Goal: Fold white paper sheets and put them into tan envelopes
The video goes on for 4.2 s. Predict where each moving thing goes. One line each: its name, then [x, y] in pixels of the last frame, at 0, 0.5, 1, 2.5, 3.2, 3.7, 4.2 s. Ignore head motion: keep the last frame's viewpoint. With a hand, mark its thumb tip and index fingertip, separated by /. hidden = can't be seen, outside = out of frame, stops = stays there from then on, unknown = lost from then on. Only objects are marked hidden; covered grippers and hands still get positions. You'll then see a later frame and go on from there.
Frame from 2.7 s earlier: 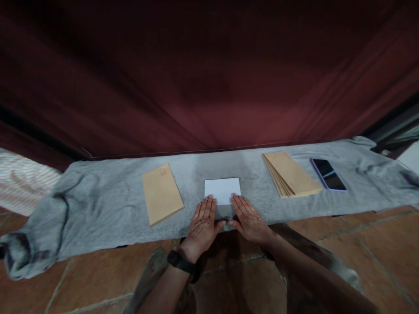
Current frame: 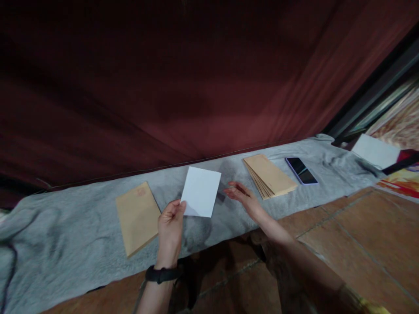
folded white paper sheet: [200, 192] [209, 195] [213, 208] [215, 211] [217, 207] stops
left hand: [187, 203]/[187, 202] [204, 210]/[201, 208] [195, 209]/[192, 204] [204, 223]/[197, 222] [202, 222]/[196, 222] [137, 230]/[107, 230] [141, 228]/[128, 224]
right hand: [232, 189]/[227, 186] [221, 204]/[217, 202] unknown

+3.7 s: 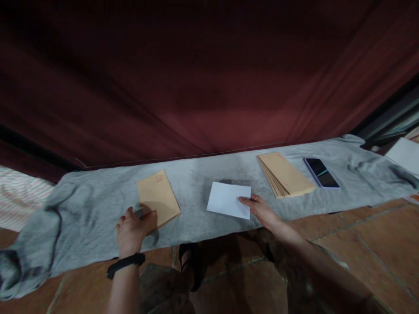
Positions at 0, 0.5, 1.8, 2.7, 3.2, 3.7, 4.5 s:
folded white paper sheet: [229, 200] [229, 200] [243, 185] stops
tan envelope with red stamp box: [158, 200] [159, 198] [208, 196] [212, 209] [216, 208] [214, 210] [212, 209]
left hand: [154, 212]/[129, 209] [158, 210]/[147, 206] [230, 213]/[230, 216] [224, 232]/[222, 191] [229, 228]/[229, 190] [228, 224]/[229, 191] [226, 219]/[228, 188]
right hand: [239, 199]/[237, 199] [239, 198]/[237, 199] [234, 199]/[234, 199] [239, 207]/[236, 205] [240, 206]/[237, 203] unknown

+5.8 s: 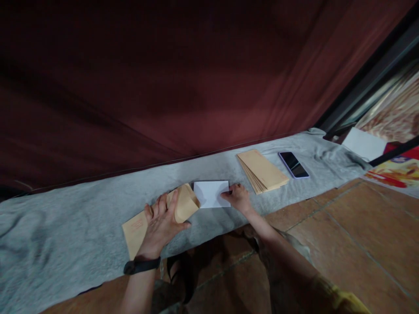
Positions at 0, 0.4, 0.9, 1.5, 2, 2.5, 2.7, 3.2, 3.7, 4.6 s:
folded white paper sheet: [212, 194] [217, 185] [214, 189] [214, 193] [215, 194] [216, 195] [216, 198] [221, 201] stops
tan envelope with red stamp box: [161, 220] [161, 222] [165, 222] [166, 221] [167, 220] [172, 221] [177, 221] [184, 219] [184, 219] [188, 217]
left hand: [186, 220]/[175, 191] [186, 222]/[174, 192] [190, 224]/[179, 192] [190, 224]/[182, 192] [190, 226]/[185, 193] [194, 231]/[191, 196] [200, 231]/[196, 196] [208, 234]/[203, 197] stops
right hand: [223, 194]/[228, 192] [230, 181]/[234, 184] [227, 183]/[232, 185] [226, 188]/[225, 191] [228, 188]/[229, 192] [226, 189]/[226, 191] [223, 194]/[224, 198] [229, 197]/[227, 201] [229, 196]/[228, 198] [226, 200]/[227, 205]

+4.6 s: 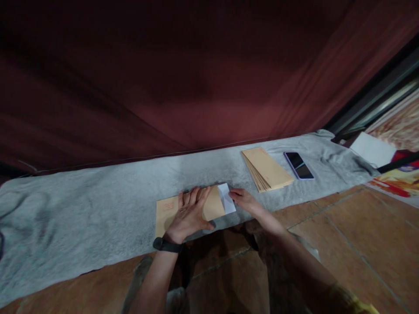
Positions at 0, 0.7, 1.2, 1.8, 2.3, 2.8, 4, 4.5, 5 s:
left hand: [211, 226]/[208, 189] [213, 228]/[211, 191] [212, 229]/[211, 190] [212, 228]/[212, 192] [216, 229]/[217, 199] [226, 225]/[223, 201] [217, 228]/[213, 191] [215, 221]/[211, 185] [214, 221]/[210, 188]
right hand: [228, 195]/[229, 201] [224, 202]/[225, 205] [221, 204]/[222, 207] [222, 209]/[225, 210] [223, 203]/[225, 209] [223, 191]/[221, 190] [226, 189]/[218, 188] [227, 191]/[220, 182] [227, 199]/[222, 201]

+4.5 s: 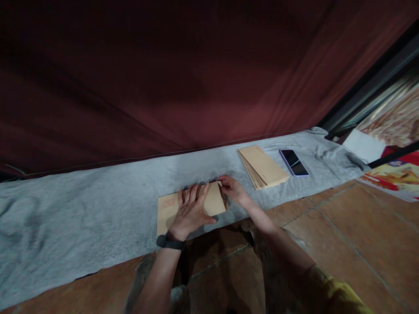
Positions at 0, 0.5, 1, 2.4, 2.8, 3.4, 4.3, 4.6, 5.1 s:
tan envelope with red stamp box: [192, 208] [190, 209] [190, 209] [193, 203] [196, 182] [198, 191] [204, 187] stops
left hand: [212, 220]/[207, 184] [212, 220]/[207, 188] [212, 220]/[208, 188] [217, 219]/[223, 205] [214, 211]/[215, 194] [221, 219]/[217, 198] [223, 216]/[219, 197] [221, 216]/[216, 196] [209, 222]/[208, 202]
right hand: [224, 190]/[217, 181] [225, 198]/[219, 200] [223, 197]/[220, 202] [218, 186]/[218, 187] [220, 186]/[223, 187] [217, 207]/[221, 207] [220, 202]/[224, 203] [223, 198]/[218, 192] [219, 218]/[212, 200]

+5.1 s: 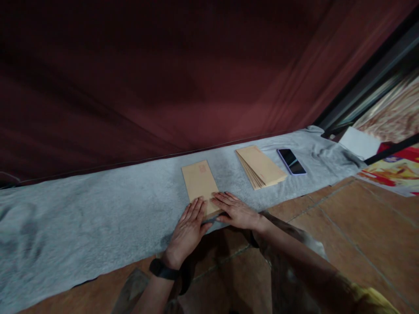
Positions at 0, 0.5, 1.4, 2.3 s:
left hand: [209, 223]/[207, 203] [202, 218]/[204, 211] [198, 214]/[201, 213] [222, 231]/[222, 210]
right hand: [218, 219]/[211, 202] [221, 210]/[219, 210] [221, 206]/[220, 205] [222, 205]/[221, 204]

